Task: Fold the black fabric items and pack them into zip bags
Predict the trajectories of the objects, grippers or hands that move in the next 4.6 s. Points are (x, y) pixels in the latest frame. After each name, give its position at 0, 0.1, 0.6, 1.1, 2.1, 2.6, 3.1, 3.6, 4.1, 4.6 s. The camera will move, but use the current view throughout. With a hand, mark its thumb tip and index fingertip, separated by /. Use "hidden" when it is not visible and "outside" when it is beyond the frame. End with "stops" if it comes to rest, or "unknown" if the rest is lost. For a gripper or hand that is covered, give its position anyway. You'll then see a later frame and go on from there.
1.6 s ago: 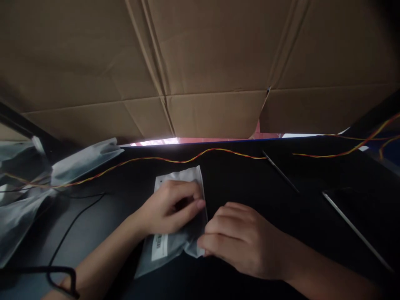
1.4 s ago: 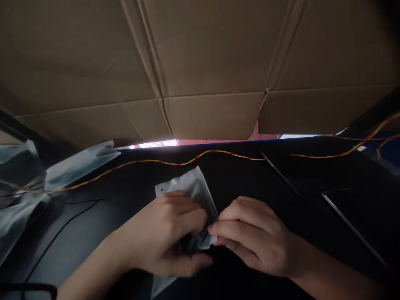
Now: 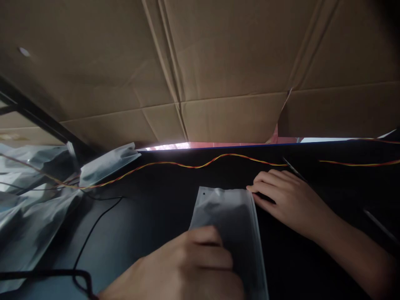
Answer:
frosted zip bag with barcode label: (228, 242) (229, 232) (232, 235) (230, 234) (103, 229) stops
black fabric item: (230, 246) (231, 237) (233, 232) (250, 218) (239, 203) (227, 210) (221, 215) (223, 225) (219, 228) (219, 230)
right hand: (252, 192)/(251, 196) (253, 193)/(249, 192) (242, 216)/(232, 206) (253, 197)/(241, 180) (262, 208)/(246, 177) (257, 203)/(244, 186) (262, 205)/(253, 203) (256, 268)/(278, 280) (258, 266)/(259, 261) (260, 280)/(245, 255)

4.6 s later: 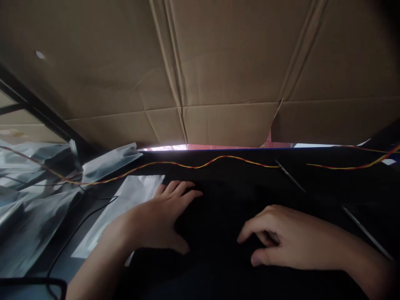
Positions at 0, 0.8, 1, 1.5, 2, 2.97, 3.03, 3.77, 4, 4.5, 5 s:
black fabric item: (216, 223) (214, 223) (213, 218) (227, 230) (225, 231) (226, 234) (227, 239) (227, 231) (223, 218) (225, 202) (235, 206)
left hand: (183, 248)/(201, 196) (183, 177)/(192, 173) (189, 177)/(195, 177) (212, 241)/(212, 219) (213, 218)/(214, 184) (189, 196)/(199, 199) (190, 209)/(199, 211) (192, 286)/(199, 251) (172, 237)/(190, 231) (181, 203)/(186, 201) (210, 217)/(202, 213)
right hand: (251, 263)/(239, 244) (248, 216)/(233, 194) (247, 241)/(228, 226) (245, 241)/(238, 235) (241, 204)/(230, 186) (259, 196)/(254, 197) (257, 212)/(258, 212) (290, 299)/(247, 238) (273, 239)/(253, 229) (264, 206)/(265, 208) (274, 179)/(283, 185)

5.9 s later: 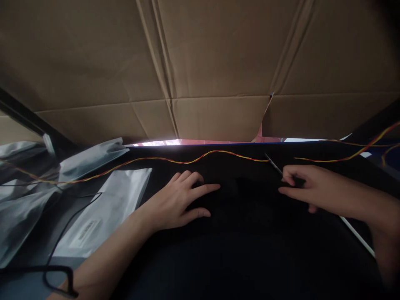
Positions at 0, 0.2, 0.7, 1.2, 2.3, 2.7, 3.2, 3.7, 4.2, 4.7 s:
frosted zip bag with barcode label: (106, 212) (106, 212) (106, 212) (106, 212) (106, 212) (106, 212) (106, 212) (123, 201) (198, 226) (209, 207)
black fabric item: (234, 204) (238, 206) (233, 208) (227, 211) (226, 214) (214, 215) (212, 216) (215, 222) (227, 229) (236, 221)
left hand: (211, 213)/(219, 187) (219, 222)/(231, 195) (210, 208)/(216, 209) (207, 209)/(217, 195) (202, 187)/(206, 175) (188, 189)/(205, 179) (205, 196)/(210, 185) (142, 192)/(128, 197) (205, 202)/(194, 222) (218, 225)/(214, 215)
right hand: (280, 185)/(292, 190) (286, 184)/(286, 180) (257, 177)/(251, 170) (243, 194)/(246, 193) (263, 189)/(276, 190) (244, 201)/(232, 193) (225, 210)/(214, 203) (234, 195)/(224, 195) (230, 211)/(218, 197) (231, 207)/(226, 214)

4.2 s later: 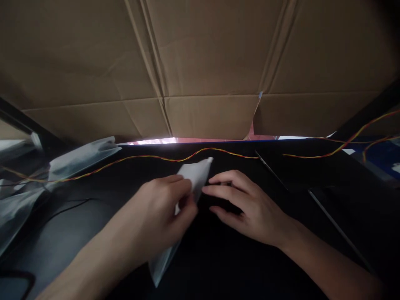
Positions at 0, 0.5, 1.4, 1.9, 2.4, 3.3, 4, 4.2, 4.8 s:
frosted zip bag with barcode label: (178, 217) (193, 201) (149, 203) (163, 214) (174, 201) (183, 230) (189, 239) (193, 236) (191, 236)
black fabric item: (211, 221) (221, 214) (207, 212) (207, 203) (204, 209) (195, 231) (192, 239) (196, 238) (193, 235)
left hand: (190, 197)/(179, 215) (202, 218)/(201, 209) (162, 180)/(149, 194) (183, 185)/(173, 200) (194, 201)/(202, 207) (218, 270)/(228, 180) (199, 281)/(226, 192) (193, 273)/(221, 188) (193, 259)/(217, 187)
right hand: (216, 204)/(204, 191) (217, 201)/(212, 208) (209, 229)/(192, 214) (221, 204)/(207, 187) (202, 222)/(187, 216) (188, 257)/(171, 218) (172, 249)/(158, 210) (190, 239)/(175, 216) (189, 256)/(179, 237)

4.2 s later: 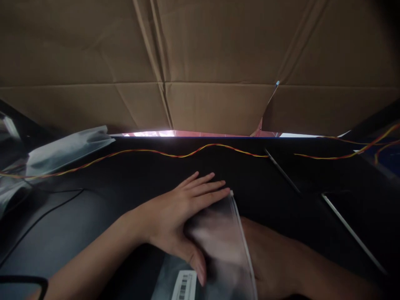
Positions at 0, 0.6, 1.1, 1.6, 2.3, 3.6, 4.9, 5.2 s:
frosted zip bag with barcode label: (206, 254) (202, 250) (192, 245) (189, 247) (192, 238) (185, 246) hidden (59, 217)
black fabric item: (206, 252) (202, 248) (196, 238) (191, 239) (191, 236) (184, 245) hidden (59, 219)
left hand: (203, 295)/(233, 192) (201, 275)/(228, 190) (198, 248)/(215, 177) (202, 248)/(217, 178) (211, 215)/(215, 177) (203, 177)/(197, 192) unknown
right hand: (198, 253)/(180, 225) (198, 275)/(186, 250) (222, 227)/(220, 222) (220, 266)/(211, 241) (216, 248)/(205, 202) (211, 225)/(227, 237) (230, 189)/(242, 209) (232, 190)/(250, 209)

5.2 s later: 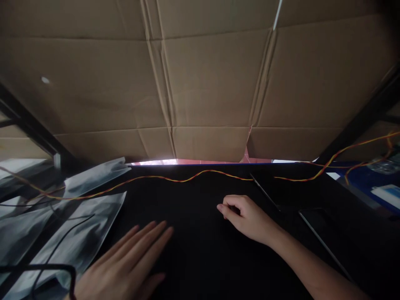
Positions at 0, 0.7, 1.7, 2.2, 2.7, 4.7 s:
frosted zip bag with barcode label: (75, 240) (75, 240) (75, 240) hidden hidden (180, 232)
black fabric item: (75, 242) (75, 242) (75, 242) hidden hidden (181, 231)
right hand: (219, 204)/(232, 219) (216, 218)/(212, 194) (215, 219)/(212, 195) (215, 219)/(212, 195) (218, 218)/(210, 196) (212, 225)/(218, 235)

